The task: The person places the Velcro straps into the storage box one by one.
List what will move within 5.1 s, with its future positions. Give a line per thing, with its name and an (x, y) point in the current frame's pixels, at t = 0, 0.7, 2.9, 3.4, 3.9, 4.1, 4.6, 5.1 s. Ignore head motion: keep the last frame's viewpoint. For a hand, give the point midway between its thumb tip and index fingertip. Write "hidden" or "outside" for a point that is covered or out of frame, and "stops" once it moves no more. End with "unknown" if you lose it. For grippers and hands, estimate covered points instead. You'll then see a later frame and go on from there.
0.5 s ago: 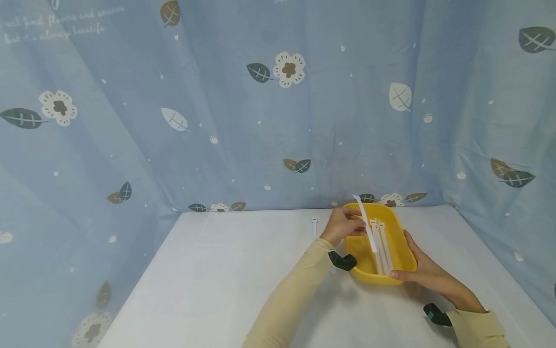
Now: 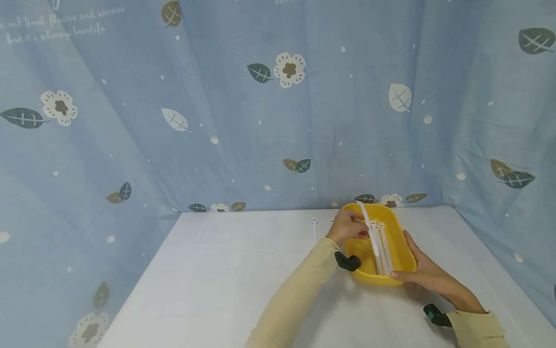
white Velcro strap: (370, 229) (373, 234) hidden hidden (375, 248) stops

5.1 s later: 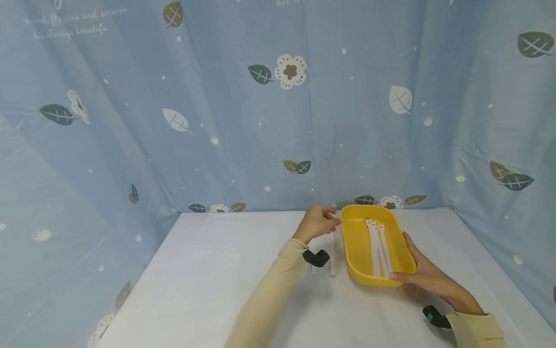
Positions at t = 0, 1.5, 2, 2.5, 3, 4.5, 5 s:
white Velcro strap: (314, 269) (314, 269) (314, 269) (314, 269) (314, 269) (300, 240) (299, 240)
left hand: (339, 219) (310, 222) (310, 229) (306, 233) (308, 242) (314, 254) (314, 249)

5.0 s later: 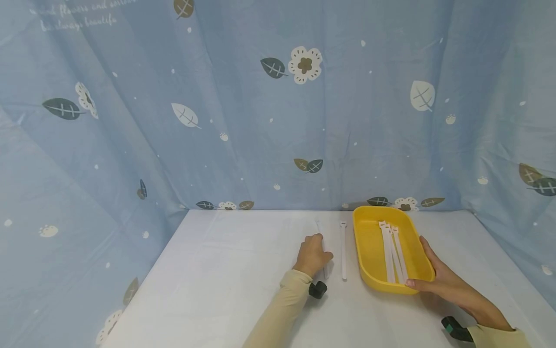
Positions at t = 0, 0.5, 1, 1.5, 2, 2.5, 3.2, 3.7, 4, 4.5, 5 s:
white Velcro strap: (322, 247) (321, 248) (321, 247) (322, 248) (325, 247) (329, 243) (331, 238) (335, 238) (338, 236) (346, 231) (352, 226)
left hand: (325, 251) (326, 253) (321, 252) (320, 247) (324, 245) (327, 241) (329, 237) (334, 238) (338, 235) (346, 230) (352, 224)

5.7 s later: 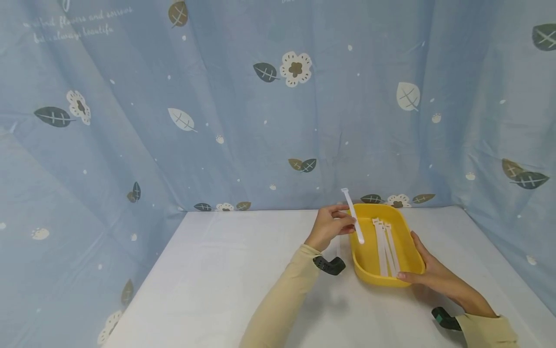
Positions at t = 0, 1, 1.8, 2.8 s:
white Velcro strap: (354, 216) (368, 219) (375, 227) (376, 236)
left hand: (354, 214) (369, 218) (374, 227) (375, 234)

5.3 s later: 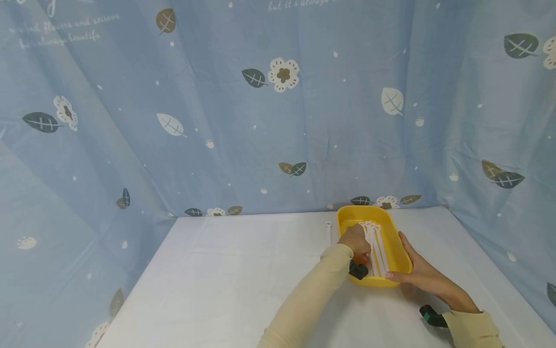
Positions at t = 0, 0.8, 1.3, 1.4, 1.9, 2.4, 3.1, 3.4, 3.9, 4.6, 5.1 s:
white Velcro strap: (329, 235) (329, 235) (329, 235) (329, 235) (329, 235) (329, 235) (329, 235) (329, 235) (329, 235) (329, 235) (328, 249)
left hand: (366, 252) (354, 230) (338, 232) (335, 232) (325, 228) (317, 225) (314, 235) (317, 241) (323, 249) (328, 256) (329, 260)

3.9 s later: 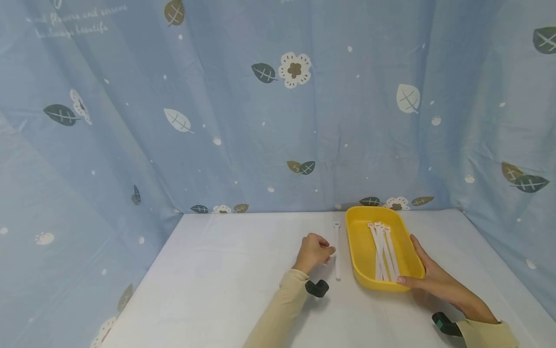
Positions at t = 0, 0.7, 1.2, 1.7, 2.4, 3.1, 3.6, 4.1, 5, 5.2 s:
left hand: (332, 251) (336, 258) (337, 262) (336, 263) (337, 266) (338, 259) (333, 262) (333, 251) (335, 244) (335, 244)

